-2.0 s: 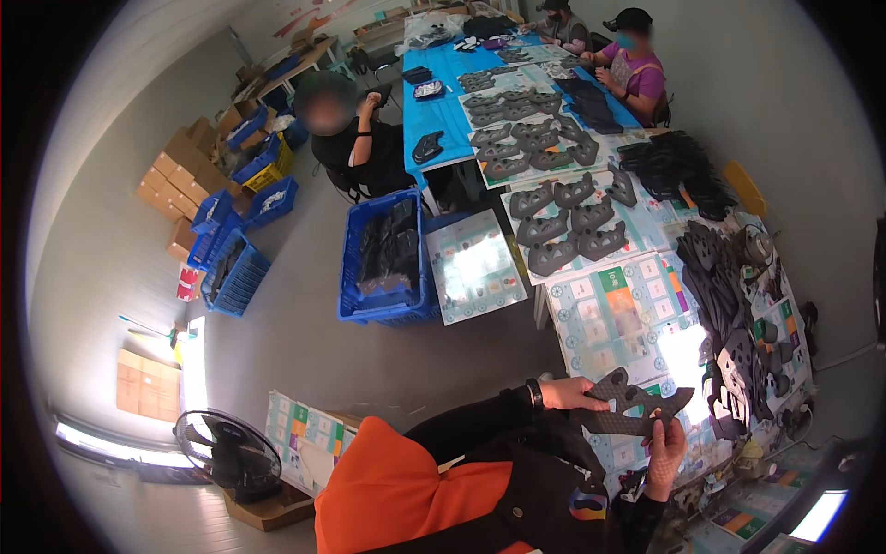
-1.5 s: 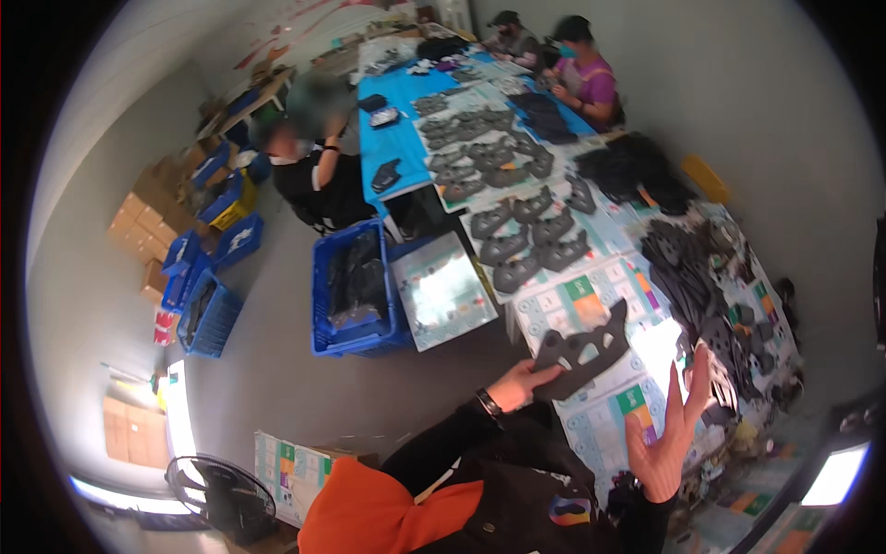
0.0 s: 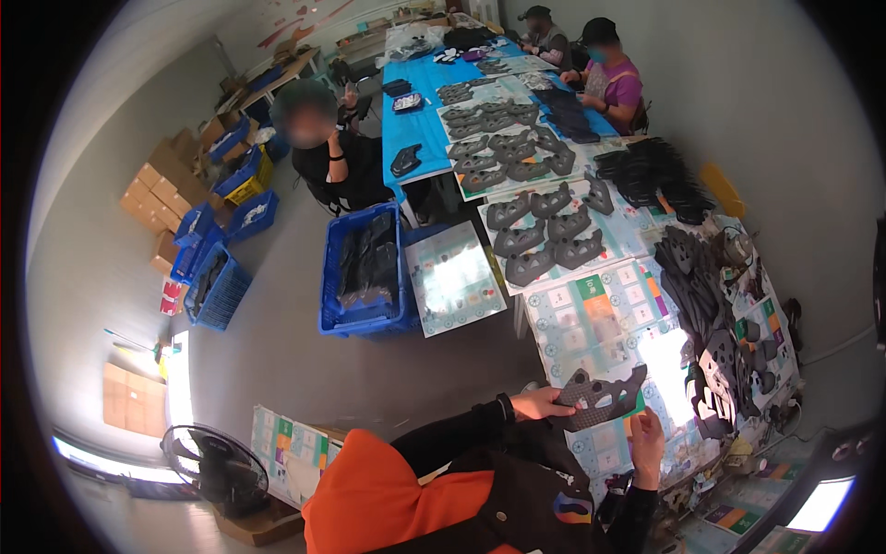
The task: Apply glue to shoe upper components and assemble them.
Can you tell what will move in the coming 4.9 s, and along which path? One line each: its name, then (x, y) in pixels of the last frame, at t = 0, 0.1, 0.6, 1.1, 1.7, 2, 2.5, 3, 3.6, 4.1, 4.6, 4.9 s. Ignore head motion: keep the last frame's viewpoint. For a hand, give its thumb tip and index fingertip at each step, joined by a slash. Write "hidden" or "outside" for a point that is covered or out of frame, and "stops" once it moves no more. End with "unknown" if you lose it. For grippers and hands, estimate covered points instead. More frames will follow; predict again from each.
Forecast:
dark grey perforated shoe upper piece: (604, 400) (604, 415) (613, 414) (613, 410) (606, 399) (607, 404) (614, 382) (584, 404) (608, 431) (601, 429) (609, 428) (619, 434)
left hand: (574, 413)/(581, 408) (574, 421)/(579, 417) (579, 416)/(572, 420) (577, 413)/(571, 420) (571, 405)/(566, 411) (573, 406)/(570, 412) (582, 387)/(579, 393) (569, 406)/(561, 411) (577, 422)/(566, 425) (575, 419)/(570, 424) (580, 420)/(575, 424) (586, 424)/(586, 420)
right hand: (638, 421)/(654, 405) (634, 423)/(634, 416) (642, 419)/(638, 421) (640, 419)/(642, 416) (649, 432)/(694, 393) (641, 427)/(675, 385) (725, 417)/(616, 375) (747, 442)/(708, 383) (629, 438)/(629, 435) (705, 472)/(669, 417) (637, 441)/(644, 436) (642, 448)/(648, 440)

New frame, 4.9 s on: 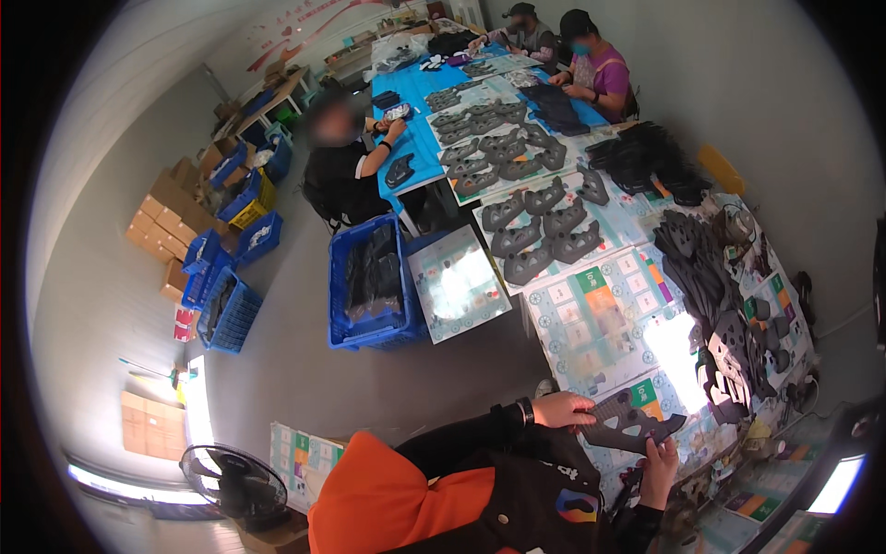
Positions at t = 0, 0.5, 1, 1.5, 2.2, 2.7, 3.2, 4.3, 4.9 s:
dark grey perforated shoe upper piece: (627, 427) (636, 433) (635, 439) (624, 403) (461, 327) (409, 309) (398, 320) (475, 333) (488, 350)
left hand: (592, 419)/(593, 415) outside/(507, 542) (506, 329)/(626, 327) (604, 391)/(609, 377) (439, 316)/(444, 314) (386, 293)/(402, 287) (397, 304)/(412, 303) (444, 322)/(456, 307) (459, 328)/(469, 316)
right hand: (653, 440)/(658, 431) (659, 445)/(663, 438) (659, 450)/(662, 442) (650, 418)/(661, 408) (611, 278)/(548, 255) (378, 299)/(409, 195) (447, 295)/(459, 275) (641, 274)/(554, 195) (651, 335)/(663, 290)

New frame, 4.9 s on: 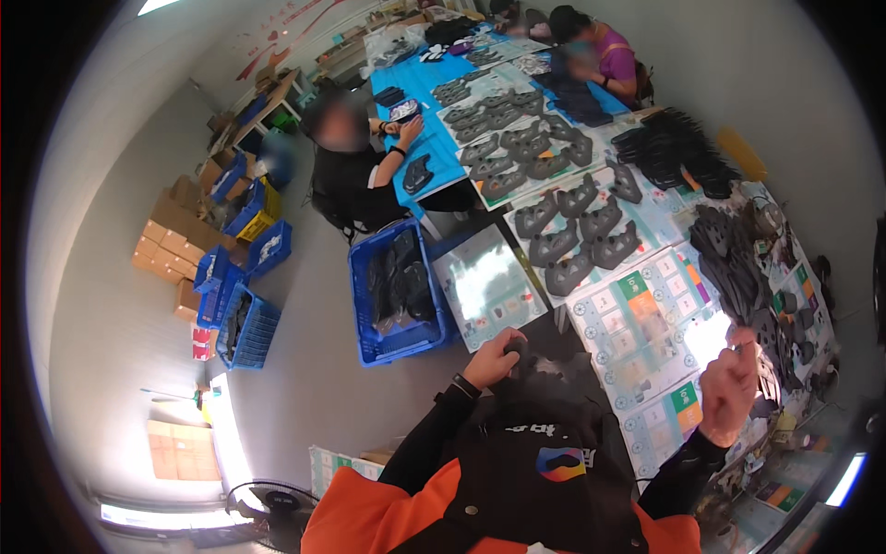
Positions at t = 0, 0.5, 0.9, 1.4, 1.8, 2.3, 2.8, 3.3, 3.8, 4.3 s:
dark grey perforated shoe upper piece: (544, 377) (580, 362) (558, 371) (518, 368) (523, 374) (506, 366) (499, 366) (499, 365) (521, 381) (541, 407)
left hand: (513, 356)/(521, 342) (545, 356)/(553, 344) (527, 362)/(529, 357) (496, 349)/(497, 353) (495, 350)/(503, 350) (485, 344)/(495, 340) (480, 340)/(490, 340) (476, 339)/(483, 340) (506, 355)/(509, 354) (527, 371)/(534, 367)
right hand: (720, 379)/(727, 327) (617, 384)/(627, 363) (582, 374)/(585, 375) (541, 373)/(549, 385) (546, 374)/(552, 379) (527, 365)/(532, 365) (525, 377)/(536, 360) (634, 418)/(713, 403) (700, 455)/(733, 441) (564, 435)/(581, 398)

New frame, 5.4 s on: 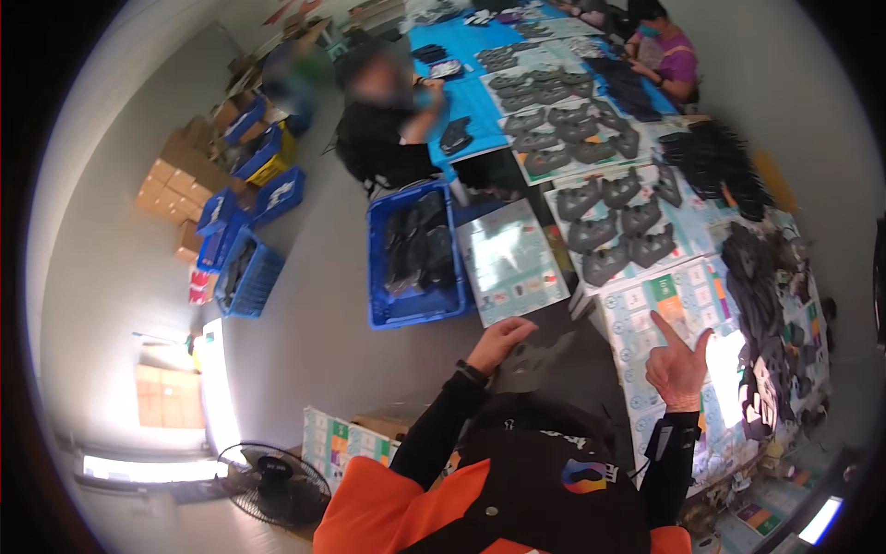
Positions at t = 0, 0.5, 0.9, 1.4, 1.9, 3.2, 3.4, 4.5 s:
dark grey perforated shoe upper piece: (534, 360) (611, 351) (689, 394) (686, 420) (686, 369) (666, 441) stops
black glue spray gun: (651, 482) (651, 482) (651, 482) (651, 482) (651, 482) (735, 458) (737, 447) (733, 465)
left hand: (527, 326)/(534, 330) (598, 314)/(597, 327) (662, 382)/(654, 379) (668, 415)/(667, 410) (657, 384)/(655, 381) (641, 435)/(633, 441) stops
right hand: (716, 326)/(658, 311) (655, 370)/(646, 369) (699, 411)/(696, 407) (687, 465)/(684, 464) (688, 483)/(688, 478) (669, 492)/(674, 484) stops

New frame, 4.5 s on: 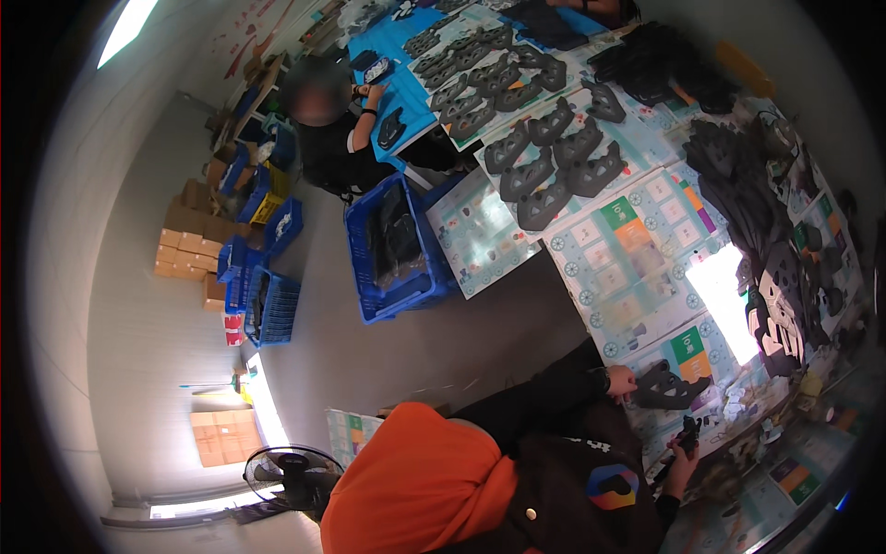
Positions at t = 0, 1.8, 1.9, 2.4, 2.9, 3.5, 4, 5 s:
black glue spray gun: (688, 436) (686, 429) (686, 429) (685, 428) (688, 427) (685, 429) (688, 433) (666, 464)
left hand: (635, 387)/(628, 393) (634, 386)/(631, 391) (635, 386)/(631, 391) (636, 384)/(632, 390) (639, 382)/(634, 387) (537, 246)/(539, 260) (572, 273)/(572, 285) (649, 392)/(689, 368)
right hand: (678, 445)/(683, 436) (674, 435)/(679, 429) (673, 436)/(678, 429) (672, 438)/(679, 431) (674, 437)/(682, 431) (672, 436)/(681, 428) (676, 438)/(685, 430) (708, 406)/(707, 393)

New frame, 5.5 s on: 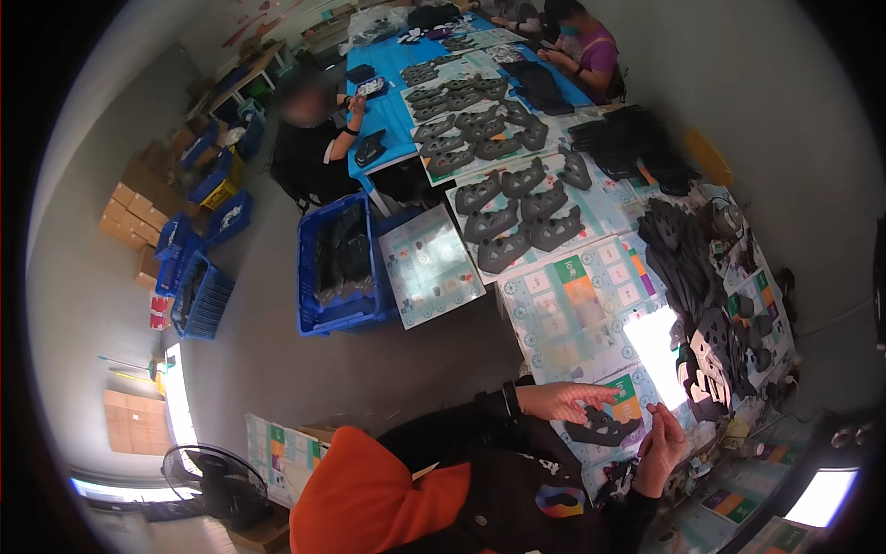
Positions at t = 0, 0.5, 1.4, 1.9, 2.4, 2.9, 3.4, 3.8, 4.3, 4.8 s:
black glue spray gun: (616, 474) (616, 474) (616, 474) (620, 473) (626, 470) (641, 460) (618, 448) (609, 438) stops
left hand: (582, 427)/(621, 392) (588, 436)/(631, 406) (565, 410)/(573, 403) (570, 427)/(570, 420) (596, 339)/(599, 297) (559, 422)/(556, 414) (571, 426)/(560, 434) stops
right hand: (659, 417)/(658, 407) (658, 409)/(652, 400) (616, 454)/(601, 458) (603, 490)/(628, 481) (600, 483)/(625, 477) (607, 487)/(617, 474) (589, 469)/(592, 462) (582, 466)/(584, 459) stops

